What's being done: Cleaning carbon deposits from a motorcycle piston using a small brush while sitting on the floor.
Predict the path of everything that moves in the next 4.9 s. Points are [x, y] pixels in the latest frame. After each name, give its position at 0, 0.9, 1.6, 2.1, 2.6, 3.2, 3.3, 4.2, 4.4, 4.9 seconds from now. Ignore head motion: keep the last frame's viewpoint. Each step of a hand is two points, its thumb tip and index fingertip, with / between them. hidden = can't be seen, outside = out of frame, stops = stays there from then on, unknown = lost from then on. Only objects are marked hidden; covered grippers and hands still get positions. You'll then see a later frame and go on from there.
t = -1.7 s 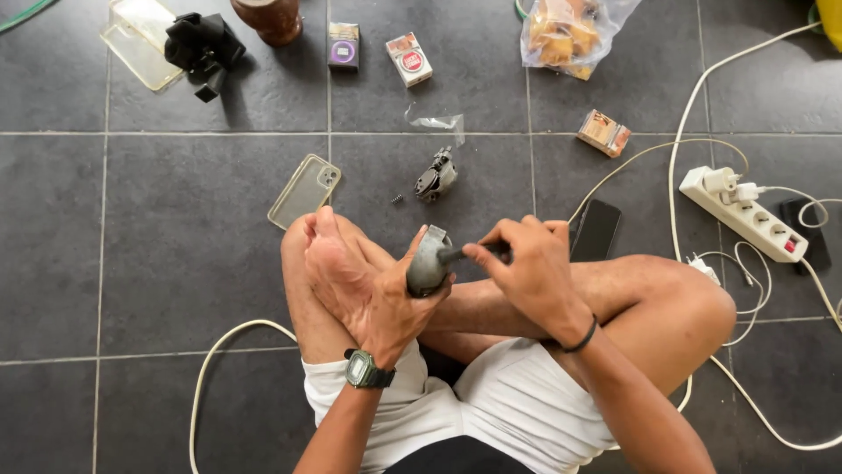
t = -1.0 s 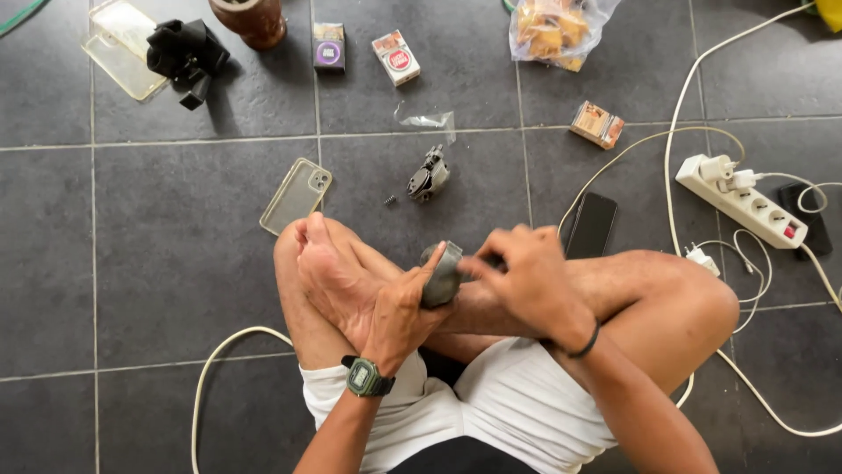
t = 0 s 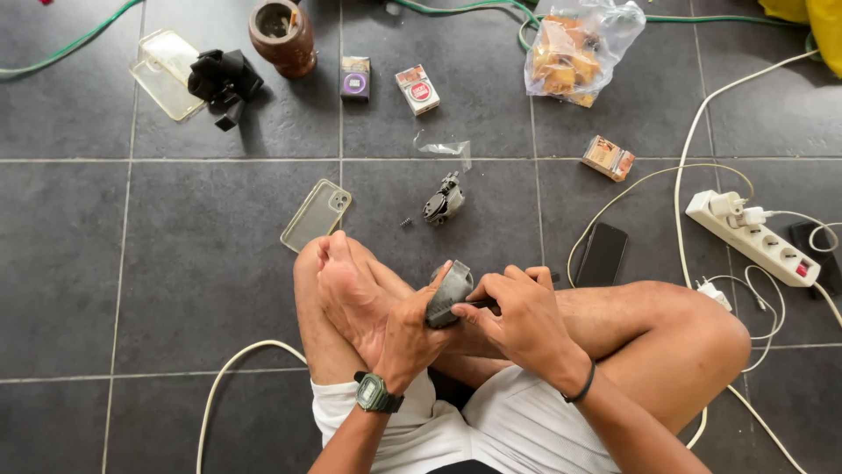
rounded gray metal engine part: [449, 294] [430, 282] stops
small black cleaning brush: [491, 299] [498, 272] [479, 297] [475, 299] [488, 285] [479, 297] [495, 276] [498, 276] [497, 274] [498, 284]
left hand: [464, 315]/[451, 299] [466, 301]/[443, 265] [466, 302]/[442, 281] [468, 299]/[440, 287] [465, 298]/[440, 283] [469, 300]/[444, 279] [466, 295]/[441, 277] stops
right hand: [454, 309]/[473, 304] [470, 275]/[492, 274] [444, 305]/[466, 298] [440, 310]/[462, 301] [447, 291]/[471, 288] [443, 300]/[466, 296] [459, 276]/[481, 277] [461, 279]/[484, 278] [465, 278]/[488, 277] [460, 284]/[481, 283]

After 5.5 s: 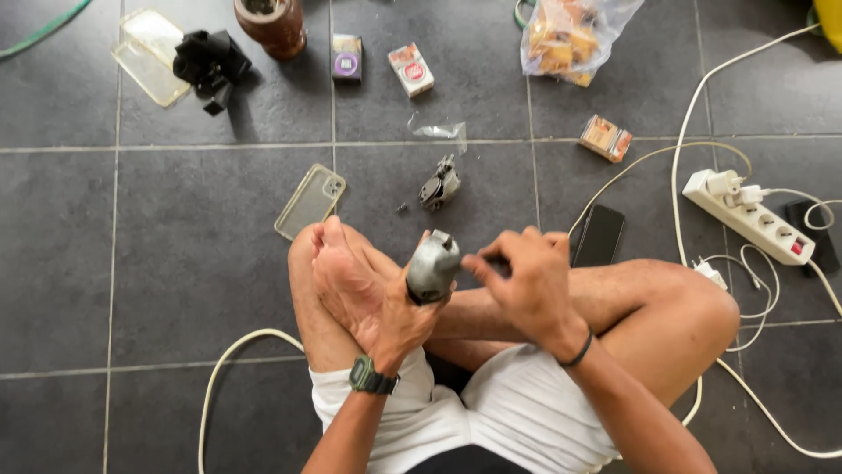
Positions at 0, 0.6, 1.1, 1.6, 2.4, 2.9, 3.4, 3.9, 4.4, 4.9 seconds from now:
rounded gray metal engine part: [433, 267] [434, 269] [433, 275] [397, 297] [286, 414] [251, 443] [368, 342] [456, 294] [454, 282] [456, 280]
small black cleaning brush: [497, 261] [488, 282] [489, 283] [462, 290] [315, 383] [266, 414] [436, 332] [506, 292] [504, 269] [511, 271]
left hand: [463, 278]/[435, 254] [457, 275]/[426, 238] [448, 280]/[419, 233] [428, 312]/[380, 264] [305, 430]/[291, 420] [283, 439]/[208, 419] [370, 346]/[358, 318] [473, 309]/[460, 309] [464, 303]/[451, 288] [484, 299]/[472, 270]
right hand: [459, 264]/[484, 260] [452, 286]/[473, 281] [455, 288]/[474, 281] [407, 318]/[438, 304] [263, 394]/[306, 414] [221, 431]/[272, 449] [398, 326]/[435, 352] [470, 291]/[495, 308] [473, 263]/[500, 275] [482, 264]/[506, 278]

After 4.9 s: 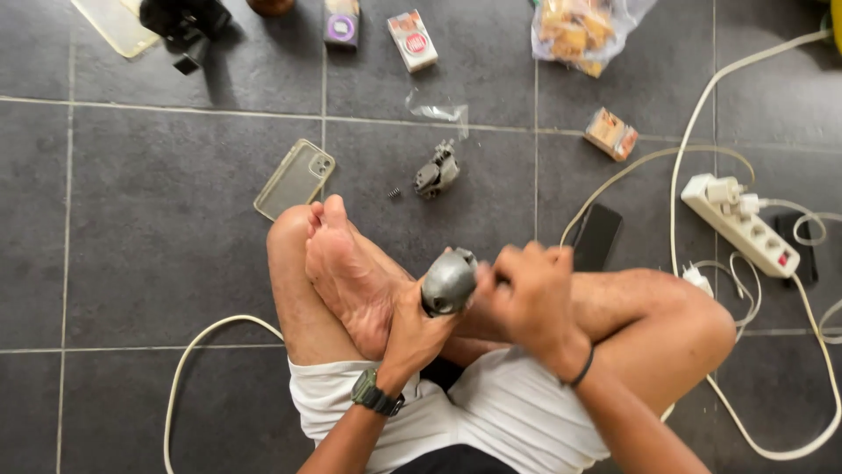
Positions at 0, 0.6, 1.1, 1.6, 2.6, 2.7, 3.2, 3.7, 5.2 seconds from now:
rounded gray metal engine part: [449, 282] [437, 297] stops
small black cleaning brush: [508, 276] [489, 296] [499, 278] [498, 276] [502, 271] [506, 270] [506, 262] [496, 277] [505, 264]
left hand: [477, 303]/[466, 272] [456, 316]/[444, 317] [459, 310]/[447, 314] [460, 312]/[446, 320] [458, 315]/[447, 314] [459, 315]/[449, 305] [457, 314]/[442, 320] stops
right hand: [477, 267]/[502, 283] [456, 295]/[474, 309] [463, 277]/[484, 293] [457, 277]/[487, 287] [469, 269]/[489, 283] [477, 263]/[494, 277] [483, 250]/[499, 272] [468, 276]/[484, 289] [477, 257]/[494, 276]

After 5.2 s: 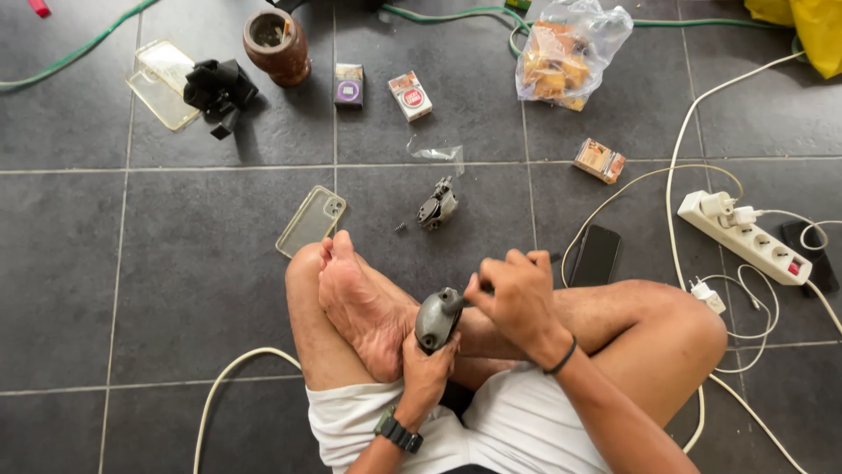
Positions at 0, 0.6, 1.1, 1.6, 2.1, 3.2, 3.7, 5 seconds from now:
rounded gray metal engine part: [438, 320] [439, 319] [440, 317] [457, 338] [458, 357] [459, 377] [453, 377] [460, 365]
small black cleaning brush: [500, 280] [487, 302] [495, 294] [522, 336] [527, 359] [542, 375] [518, 391] [525, 368]
left hand: [460, 331]/[448, 344] [461, 328]/[450, 345] [462, 331]/[450, 345] [482, 367]/[480, 361] [425, 341]/[492, 363] [433, 351]/[467, 323] [427, 347]/[461, 317] [439, 343]/[466, 311]
right hand: [473, 276]/[490, 293] [454, 303]/[471, 314] [467, 289]/[487, 301] [498, 321]/[513, 347] [494, 347]/[510, 375] [503, 354]/[520, 385] [473, 380]/[502, 406] [493, 354]/[526, 390]

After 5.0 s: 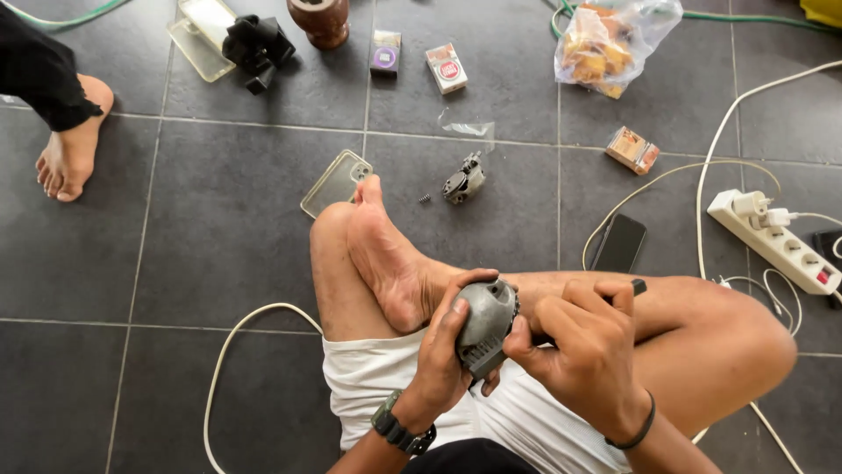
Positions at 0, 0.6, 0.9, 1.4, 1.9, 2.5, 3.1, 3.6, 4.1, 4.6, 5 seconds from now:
rounded gray metal engine part: [484, 324] [509, 355] [439, 308] [336, 195] [246, 214] [506, 284] [534, 349] [517, 429] [586, 416] [535, 405] [567, 436]
small black cleaning brush: [554, 327] [613, 334] [616, 338] [657, 334] [753, 328] [764, 341] [683, 382] [635, 451] [718, 446] [659, 412] [746, 393]
left hand: [466, 299]/[493, 274] [487, 328]/[522, 297] [424, 284]/[461, 267] [300, 164]/[355, 143] [195, 185]/[247, 168] [453, 252]/[511, 197] [493, 328]/[538, 268] [470, 415]/[507, 356] [539, 383]/[589, 334] [495, 372]/[537, 332] [530, 392]/[573, 350]
right hand: [523, 310]/[553, 349] [590, 308]/[600, 350] [597, 315]/[614, 361] [649, 298]/[662, 352] [718, 299]/[737, 331] [635, 401]/[725, 329] [554, 437]/[640, 388] outside outside/[685, 468] outside/[637, 438] [643, 383]/[700, 420]

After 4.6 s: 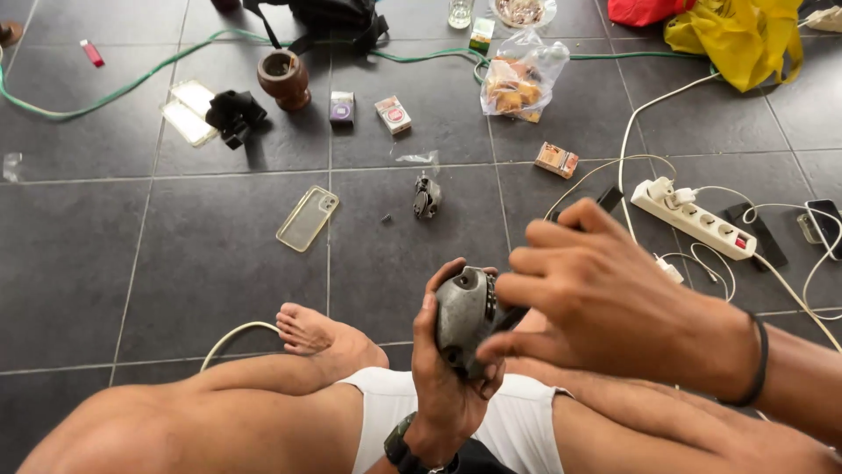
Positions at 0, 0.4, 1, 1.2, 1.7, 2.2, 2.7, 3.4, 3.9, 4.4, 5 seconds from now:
rounded gray metal engine part: [467, 321] [491, 334] [485, 349] [480, 345] [474, 348] [465, 347] [455, 351] [441, 333] [446, 338] stops
small black cleaning brush: [542, 283] [580, 238] [562, 294] [569, 265] [556, 265] [538, 287] [513, 317] [529, 312] [548, 309] [549, 324] [540, 364]
left hand: [429, 295]/[461, 264] [455, 300]/[487, 268] [456, 315]/[490, 289] [448, 318]/[483, 293] [440, 323]/[474, 297] [438, 325]/[466, 295] [428, 327]/[455, 291] [406, 312]/[441, 281] [411, 317]/[443, 287] stops
right hand: [480, 360]/[535, 312] [517, 252]/[561, 270] [499, 321]/[540, 328] [524, 262]/[546, 286] [514, 264]/[550, 291] [480, 310]/[517, 323] [453, 340]/[499, 342] [519, 356]/[468, 303] [555, 330]/[488, 291] [519, 358]/[478, 306] [556, 368]/[469, 359]

